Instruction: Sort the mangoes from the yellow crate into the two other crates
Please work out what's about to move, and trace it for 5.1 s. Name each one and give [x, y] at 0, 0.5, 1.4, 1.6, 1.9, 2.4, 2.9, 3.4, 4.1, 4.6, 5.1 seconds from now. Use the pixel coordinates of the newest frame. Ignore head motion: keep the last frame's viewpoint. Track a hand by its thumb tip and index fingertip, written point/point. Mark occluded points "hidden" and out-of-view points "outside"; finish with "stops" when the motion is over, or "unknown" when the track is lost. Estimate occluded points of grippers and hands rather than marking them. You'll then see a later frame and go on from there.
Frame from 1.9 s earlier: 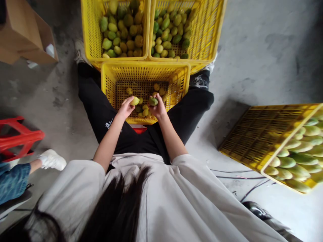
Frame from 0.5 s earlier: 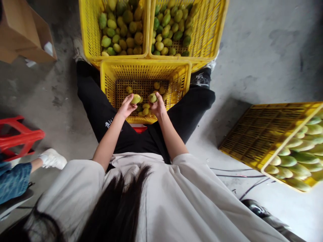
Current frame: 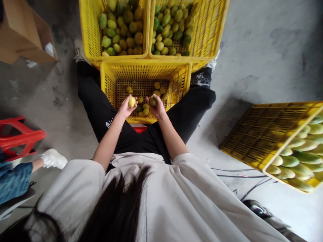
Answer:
light yellow-green mango: [132, 102] [131, 100] [132, 100] [129, 101] [131, 100] [132, 98] [130, 99] [134, 99] [132, 93] [137, 98] [133, 97]
dark green mango: [153, 101] [152, 99] [151, 101] [151, 102] [152, 103] [153, 100] [155, 98] [152, 99] [152, 94] [153, 98] [152, 98]
left hand: [131, 92]/[132, 94] [129, 86]/[132, 94] [132, 91]/[130, 93] [129, 93]/[130, 93] [129, 95]/[132, 94] [131, 91]/[132, 92] [128, 88]/[130, 93] [133, 86]/[133, 90] [129, 86]/[129, 84] [134, 87]/[138, 89] [131, 85]/[135, 88]
right hand: [152, 92]/[153, 94] [153, 91]/[151, 93] [152, 90]/[152, 92] [151, 94]/[152, 95] [150, 95]/[153, 97] [154, 93]/[154, 93] [157, 90]/[154, 94] [153, 87]/[149, 94] [156, 87]/[154, 86] [154, 89]/[151, 91] [153, 87]/[150, 92]

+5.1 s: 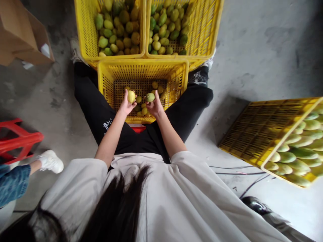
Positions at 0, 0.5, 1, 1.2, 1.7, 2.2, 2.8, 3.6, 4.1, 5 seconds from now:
left hand: [129, 85]/[134, 88] [132, 87]/[134, 91] [133, 85]/[136, 92] [129, 85]/[136, 91] [132, 89]/[135, 90] [132, 89]/[135, 91] [133, 86]/[135, 93] [136, 87]/[134, 92] [133, 85]/[136, 91] [137, 88]/[137, 92]
right hand: [151, 86]/[148, 92] [149, 92]/[148, 94] [150, 89]/[147, 94] [152, 88]/[147, 91] [149, 89]/[150, 93] [149, 91]/[151, 93] [154, 91]/[149, 92] [152, 89]/[149, 91] [152, 91]/[149, 92] [152, 87]/[147, 93]

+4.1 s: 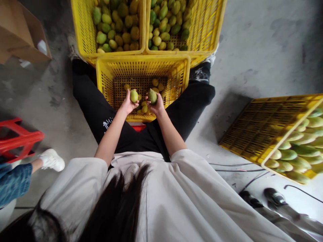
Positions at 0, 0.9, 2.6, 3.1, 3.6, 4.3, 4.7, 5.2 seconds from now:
dark green mango: [152, 96] [151, 96] [146, 96] [147, 98] [148, 100] [146, 99] [149, 100] [152, 102]
left hand: [133, 82]/[136, 89] [137, 85]/[137, 90] [137, 92]/[134, 89] [138, 88]/[136, 91] [133, 89]/[137, 92] [134, 86]/[133, 92] [139, 87]/[135, 93] [131, 85]/[135, 91]
right hand: [152, 88]/[149, 89] [152, 84]/[147, 90] [146, 85]/[148, 91] unknown

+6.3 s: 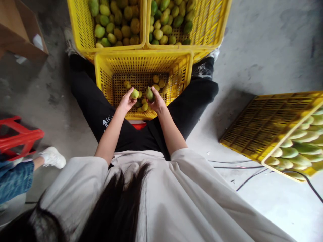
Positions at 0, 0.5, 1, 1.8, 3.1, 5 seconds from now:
left hand: [134, 82]/[135, 87] [134, 81]/[135, 89] [133, 82]/[135, 89] [134, 82]/[134, 87] [127, 87]/[134, 90] [132, 90]/[135, 90]
right hand: [150, 83]/[148, 88] [148, 86]/[149, 89] [150, 85]/[151, 88] [157, 80]/[153, 87] [154, 84]/[150, 87] [150, 86]/[151, 90]

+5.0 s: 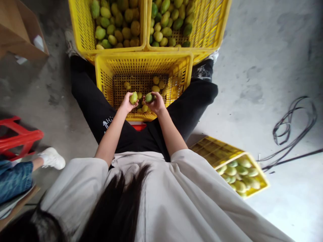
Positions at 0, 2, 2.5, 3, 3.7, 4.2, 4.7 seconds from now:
left hand: [132, 91]/[135, 91] [134, 90]/[136, 94] [134, 87]/[136, 93] [133, 81]/[135, 90] [132, 82]/[133, 89] [136, 84]/[134, 90] [132, 82]/[135, 87]
right hand: [150, 88]/[151, 91] [152, 83]/[151, 93] [145, 88]/[147, 95] [149, 81]/[148, 91] [150, 84]/[150, 88] [152, 86]/[155, 89] [153, 81]/[150, 86]

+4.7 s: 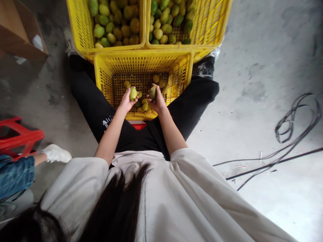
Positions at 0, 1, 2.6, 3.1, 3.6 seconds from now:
light yellow-green mango: [133, 93] [128, 102] hidden hidden hidden
dark green mango: [153, 93] [143, 80] hidden hidden hidden
small yellow mango: [127, 84] [127, 84] [127, 84] [130, 87] [129, 99]
left hand: [131, 81]/[134, 86] [126, 97]/[127, 96] [128, 88]/[126, 87] [131, 88]/[126, 83] [127, 96]/[127, 95]
right hand: [153, 80]/[150, 84] [147, 63]/[144, 67] unknown

